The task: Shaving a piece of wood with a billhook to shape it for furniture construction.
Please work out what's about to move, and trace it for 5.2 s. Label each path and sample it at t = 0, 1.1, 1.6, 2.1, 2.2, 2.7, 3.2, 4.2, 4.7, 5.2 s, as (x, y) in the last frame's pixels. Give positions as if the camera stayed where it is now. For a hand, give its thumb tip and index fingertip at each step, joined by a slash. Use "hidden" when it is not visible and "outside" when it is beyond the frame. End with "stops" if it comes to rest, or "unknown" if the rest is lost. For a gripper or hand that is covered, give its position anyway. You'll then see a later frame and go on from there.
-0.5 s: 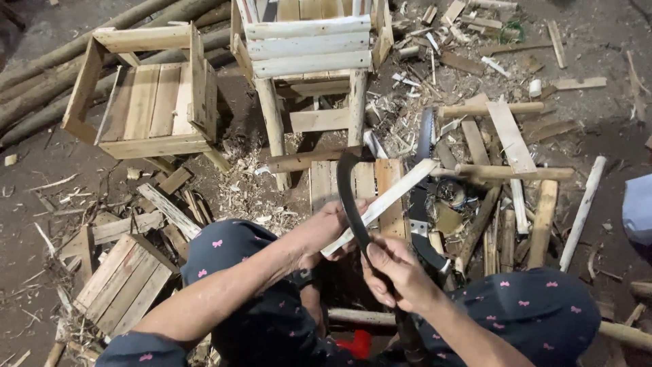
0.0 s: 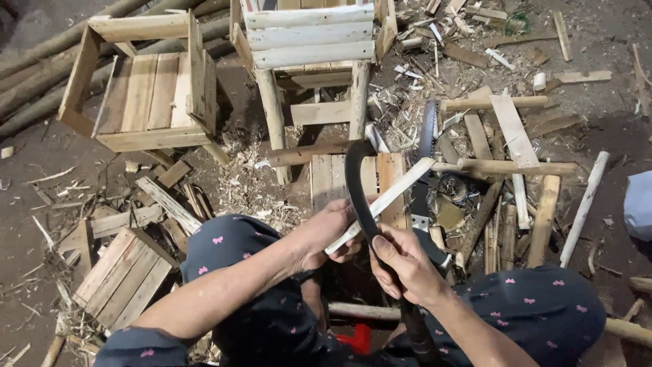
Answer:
dark curved billhook: (376, 243) (408, 228) (383, 234) (380, 234) (368, 246) (370, 248) (378, 241) (391, 237) (377, 242) (394, 232)
left hand: (358, 213)/(381, 201) (363, 211)/(378, 208) (356, 206)/(364, 220) (359, 203)/(369, 222) (363, 204)/(383, 200) (368, 202)/(387, 205) (361, 207)/(377, 212) (362, 209)/(376, 209) (363, 205)/(383, 206) (366, 209)/(367, 226)
right hand: (373, 241)/(362, 250) (406, 209)/(396, 227) (379, 236)/(377, 242) (375, 237)/(378, 254) (362, 247)/(359, 262) (367, 253)/(346, 251) (380, 244)/(381, 271) (400, 230)/(407, 246) (377, 244)/(372, 254) (391, 220)/(382, 243)

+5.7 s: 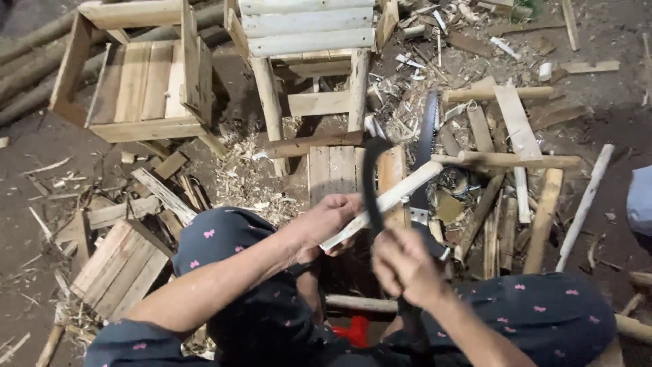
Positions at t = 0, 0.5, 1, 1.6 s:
pale wooden slat: (381, 206) (370, 214) (379, 206) (378, 213)
dark curved billhook: (381, 236) (432, 217) (396, 228) (417, 221)
right hand: (378, 233)/(375, 259) (429, 192)/(424, 213) (389, 225)/(377, 222) (412, 213)/(405, 221)

